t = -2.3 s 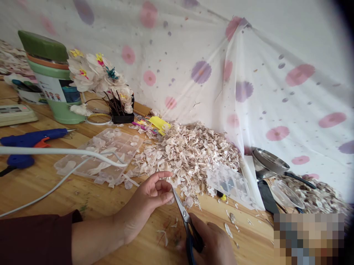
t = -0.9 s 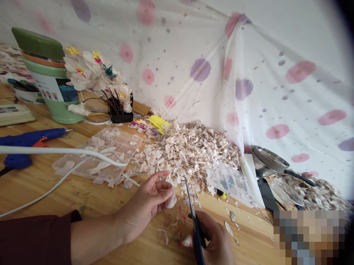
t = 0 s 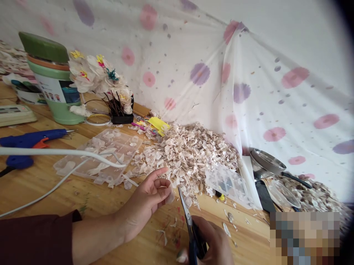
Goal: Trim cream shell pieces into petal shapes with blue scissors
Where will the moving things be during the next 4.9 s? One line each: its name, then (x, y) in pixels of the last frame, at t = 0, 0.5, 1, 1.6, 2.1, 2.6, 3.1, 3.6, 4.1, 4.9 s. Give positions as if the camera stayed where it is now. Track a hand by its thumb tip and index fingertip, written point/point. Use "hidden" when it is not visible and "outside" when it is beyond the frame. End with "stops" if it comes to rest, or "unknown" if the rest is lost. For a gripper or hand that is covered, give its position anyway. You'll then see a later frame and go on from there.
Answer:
blue-handled scissors: (190, 227) (188, 223) (186, 223) (185, 224) (185, 223) (189, 225) (185, 223) stops
right hand: (178, 244)/(184, 228) (180, 244)/(186, 233) (173, 245)/(179, 224) (174, 242)/(178, 214) (175, 238)/(178, 218) (182, 243)/(183, 228) (177, 244)/(182, 229) (175, 243)/(180, 228) (178, 239)/(180, 214) (182, 233)/(184, 210)

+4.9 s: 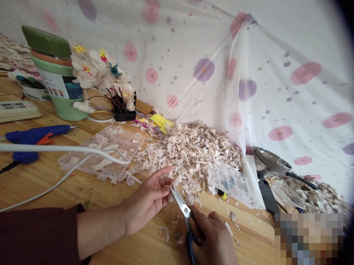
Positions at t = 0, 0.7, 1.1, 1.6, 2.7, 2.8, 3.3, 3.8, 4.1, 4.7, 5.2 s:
blue-handled scissors: (189, 219) (197, 216) (202, 220) (206, 220) (210, 215) (210, 215) (213, 215) (210, 219) (211, 216) (210, 215) (210, 223)
cream shell piece: (172, 191) (173, 198) (180, 215) (183, 220) (189, 227) (190, 229) (189, 225) (189, 224) (190, 223) (189, 222) (183, 224)
left hand: (174, 189)/(173, 168) (177, 190)/(173, 169) (188, 210)/(182, 182) (186, 210)/(182, 183) (189, 230)/(192, 197) (189, 225)/(191, 197) (188, 220)/(187, 193) (187, 219)/(187, 192) (188, 223)/(188, 193) (189, 213)/(190, 203) (190, 227)/(187, 214)
right hand: (184, 231)/(186, 209) (187, 228)/(185, 213) (181, 240)/(192, 209) (184, 232)/(193, 209) (197, 218)/(197, 216) (197, 218)/(198, 218) (206, 217)/(199, 216) (198, 228)/(197, 208) (197, 218)/(199, 209) (196, 220)/(197, 209) (191, 228)/(198, 207)

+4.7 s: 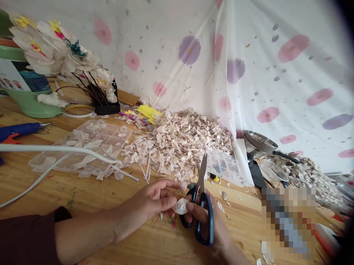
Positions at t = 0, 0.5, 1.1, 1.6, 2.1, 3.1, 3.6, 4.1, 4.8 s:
blue-handled scissors: (200, 197) (201, 204) (186, 205) (183, 202) (181, 202) stops
cream shell piece: (180, 206) (174, 208) (165, 181) (163, 177) (164, 177) (165, 181) stops
left hand: (178, 198)/(181, 189) (180, 210)/(178, 199) (168, 179)/(164, 162) (166, 178)/(162, 158) (166, 176)/(161, 157) (167, 181)/(166, 158) stops
right hand: (186, 203)/(189, 193) (181, 211)/(189, 191) (175, 223)/(182, 211) (179, 215)/(180, 199) (179, 214)/(180, 193) (183, 208)/(177, 196) unknown

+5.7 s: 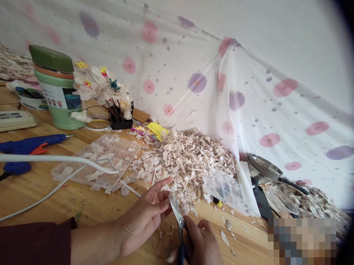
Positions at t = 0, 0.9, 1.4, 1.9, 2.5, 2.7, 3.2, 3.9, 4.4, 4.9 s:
left hand: (173, 199)/(172, 178) (173, 199)/(173, 179) (171, 197)/(170, 177) (172, 202)/(170, 177) (174, 201)/(172, 175) (175, 200)/(172, 175) (174, 201)/(171, 176) (174, 200)/(172, 173) (173, 202)/(173, 170) (172, 203)/(175, 169)

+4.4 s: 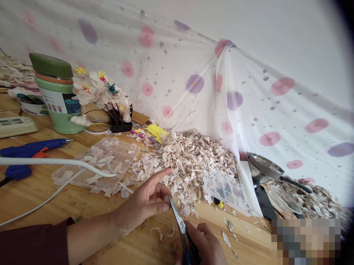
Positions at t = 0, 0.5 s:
right hand: (187, 252)/(175, 223) (179, 253)/(176, 226)

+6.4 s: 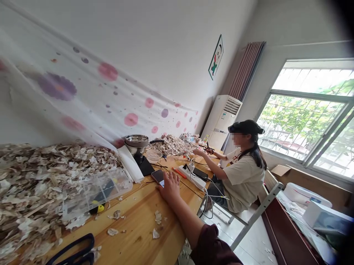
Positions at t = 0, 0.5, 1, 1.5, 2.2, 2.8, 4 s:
right hand: (157, 186)/(164, 171) (161, 178)/(164, 171) (86, 212)/(77, 217) outside outside outside outside

